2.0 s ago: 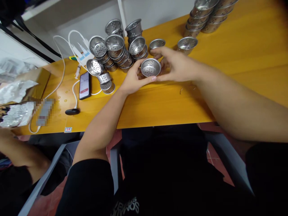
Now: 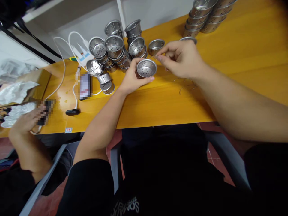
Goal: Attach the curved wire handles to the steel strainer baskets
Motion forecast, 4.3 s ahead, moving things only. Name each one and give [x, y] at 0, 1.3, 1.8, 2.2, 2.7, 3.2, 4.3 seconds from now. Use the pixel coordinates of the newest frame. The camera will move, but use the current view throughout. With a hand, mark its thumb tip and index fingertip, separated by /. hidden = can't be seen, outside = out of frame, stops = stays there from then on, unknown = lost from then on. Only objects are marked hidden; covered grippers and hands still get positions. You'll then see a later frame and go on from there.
curved wire handle: [158, 59] [155, 63] [151, 64] [151, 67] [150, 70] [149, 63] [146, 67]
right hand: [152, 63]/[156, 61] [148, 64]/[152, 64] [146, 65]/[150, 64] [150, 74]/[157, 65] [148, 77]/[155, 71] [149, 67]/[153, 63] [160, 59]/[158, 46]

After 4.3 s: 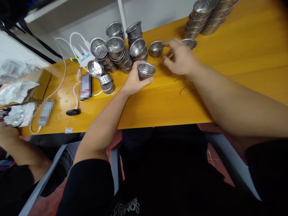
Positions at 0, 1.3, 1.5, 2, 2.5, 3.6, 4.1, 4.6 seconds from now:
steel strainer basket: [146, 71] [143, 62] [145, 66] [147, 70] [148, 70] [164, 31] [153, 39] [153, 39]
steel strainer basket: [156, 49] [150, 77] [150, 78] [148, 77] [149, 77] [161, 43] [153, 49] [153, 49]
steel strainer basket: [189, 44] [189, 44] [189, 44] [189, 44] [189, 44] [189, 44] [189, 44] [171, 55]
left hand: [152, 80]/[146, 61] [149, 73]/[139, 50] [150, 75]/[141, 56] [153, 79]/[146, 61] [155, 81]/[149, 65] [151, 83]/[146, 68] stops
right hand: [161, 60]/[159, 47] [153, 83]/[154, 75] [152, 84]/[150, 64] [151, 83]/[149, 74] [150, 84]/[151, 77] [161, 51]/[166, 40] [161, 37]/[167, 23] unknown

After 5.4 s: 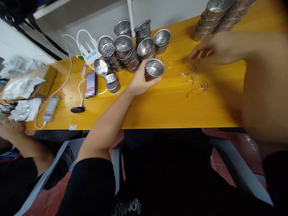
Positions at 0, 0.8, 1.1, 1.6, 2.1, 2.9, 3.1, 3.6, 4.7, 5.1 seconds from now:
steel strainer basket: [154, 70] [156, 71] [156, 71] [156, 71] [157, 69] [160, 70] [161, 71] [156, 72] [157, 72] [154, 71]
curved wire handle: hidden [189, 67] [189, 63] [185, 56] [168, 59] [168, 71] [168, 71] [161, 72] [162, 68] [157, 69]
left hand: [159, 80]/[153, 58] [161, 82]/[155, 60] [161, 82]/[155, 61] [160, 81]/[154, 59] [160, 80]/[156, 56] [165, 84]/[157, 57] [165, 85]/[158, 58] [162, 81]/[158, 67] [162, 82]/[157, 66] [161, 79]/[155, 64]
right hand: [191, 63]/[186, 62] [195, 72]/[193, 69] [198, 65]/[194, 63] [178, 56]/[183, 56] [163, 61]/[167, 61] [158, 64]/[162, 65] [157, 65]/[164, 66] [166, 79]/[165, 71] [164, 69]/[163, 68] [161, 77]/[162, 72]

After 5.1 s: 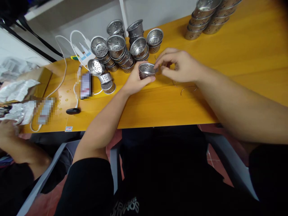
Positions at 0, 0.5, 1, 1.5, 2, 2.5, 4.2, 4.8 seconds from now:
steel strainer basket: [147, 71] [149, 70] [173, 24] [154, 32] stops
steel strainer basket: [208, 4] [208, 4] [208, 4] [208, 4] [208, 4] [204, 8] [186, 20] [152, 70]
stack of steel strainer baskets: [197, 26] [197, 26] [197, 26] [197, 26] [197, 26] [197, 26] [186, 41] [192, 35]
left hand: [154, 78]/[148, 63] [155, 79]/[150, 62] [154, 77]/[149, 63] [153, 78]/[151, 66] [153, 79]/[151, 68] [153, 80]/[152, 72] [152, 80]/[151, 69] [157, 81]/[154, 65]
right hand: [154, 76]/[155, 71] [154, 83]/[152, 75] [167, 43]/[172, 34] [150, 42]/[157, 37] [185, 17]/outside [197, 24]/[202, 21] [177, 35]/[187, 26] [158, 80]/[156, 78]

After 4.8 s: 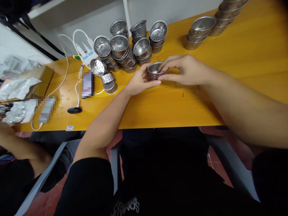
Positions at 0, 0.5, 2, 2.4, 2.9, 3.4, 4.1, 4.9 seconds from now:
curved wire handle: hidden [186, 72] [185, 52] [176, 61] [174, 63] [172, 62] [163, 65] [162, 70]
left hand: [160, 82]/[157, 65] [158, 80]/[153, 64] [154, 81]/[150, 60] [156, 82]/[151, 61] [157, 80]/[152, 59] [159, 82]/[151, 60] [162, 85]/[155, 60] [163, 80]/[157, 69]
right hand: [161, 80]/[160, 79] [187, 79]/[186, 62] [184, 57]/[182, 55] [171, 62]/[171, 60] [166, 55]/[172, 59] [164, 60]/[167, 59] [158, 67]/[160, 69] [159, 67]/[160, 69]

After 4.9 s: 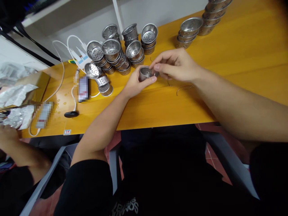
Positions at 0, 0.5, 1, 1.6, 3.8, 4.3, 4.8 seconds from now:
steel strainer basket: [146, 74] [146, 74] [146, 73] [146, 72] [162, 48] stops
steel strainer basket: [191, 26] [191, 26] [191, 26] [191, 26] hidden [204, 23] hidden
left hand: [155, 81]/[150, 70] [154, 82]/[149, 69] [154, 82]/[148, 67] [152, 82]/[146, 64] [150, 79]/[147, 70] stops
right hand: [149, 69]/[151, 71] [151, 77]/[155, 73] [152, 70]/[153, 69] [151, 83]/[146, 76] unknown

